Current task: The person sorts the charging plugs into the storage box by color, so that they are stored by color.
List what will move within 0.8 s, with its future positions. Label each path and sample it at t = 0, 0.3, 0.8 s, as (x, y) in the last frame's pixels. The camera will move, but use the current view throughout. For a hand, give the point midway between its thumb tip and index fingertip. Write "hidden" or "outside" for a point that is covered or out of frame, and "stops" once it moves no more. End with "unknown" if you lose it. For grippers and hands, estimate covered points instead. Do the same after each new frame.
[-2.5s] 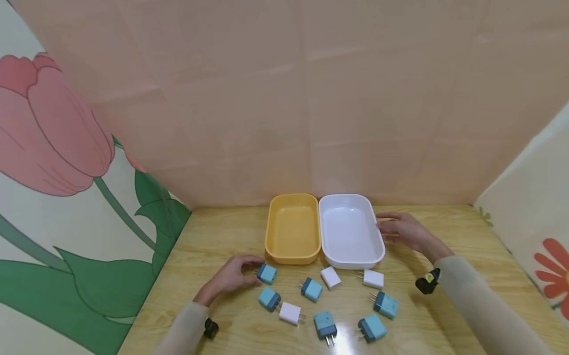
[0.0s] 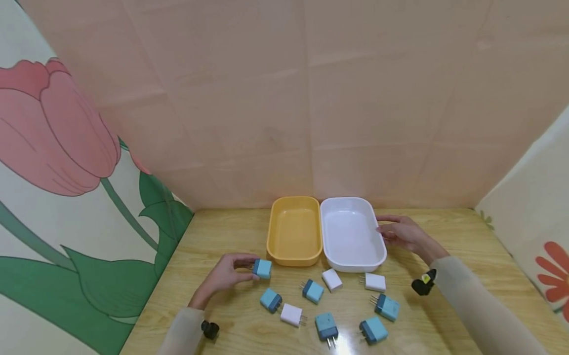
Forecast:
blue charging plug: (262, 268) (265, 265) (270, 259)

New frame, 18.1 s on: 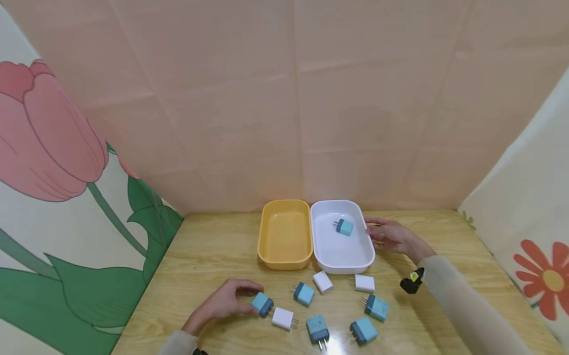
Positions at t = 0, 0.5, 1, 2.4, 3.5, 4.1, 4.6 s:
blue charging plug: (262, 304) (262, 304) (262, 304) (263, 300) (273, 284) (279, 279) (285, 274)
left hand: (271, 301) (271, 303) (270, 302) (271, 299) (278, 283) (284, 277) (292, 272)

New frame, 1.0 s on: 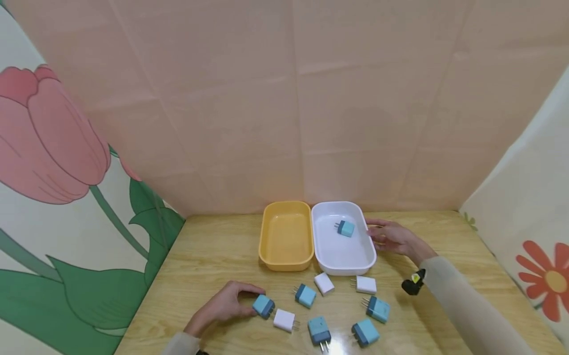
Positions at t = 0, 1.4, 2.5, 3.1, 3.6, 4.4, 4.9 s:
blue charging plug: (263, 306) (265, 302) (274, 286) (280, 281) (287, 276) (291, 264) (294, 258)
left hand: (272, 304) (273, 301) (280, 284) (286, 278) (293, 274) (297, 262) (300, 256)

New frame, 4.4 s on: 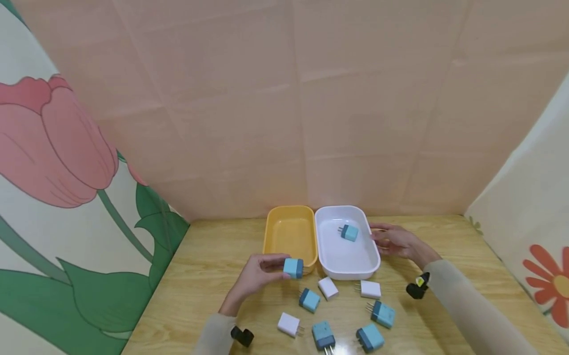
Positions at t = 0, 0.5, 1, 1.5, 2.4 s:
blue charging plug: (293, 267) (296, 261) (299, 254) (305, 246) (319, 236)
left hand: (300, 266) (303, 259) (307, 253) (312, 244) (327, 235)

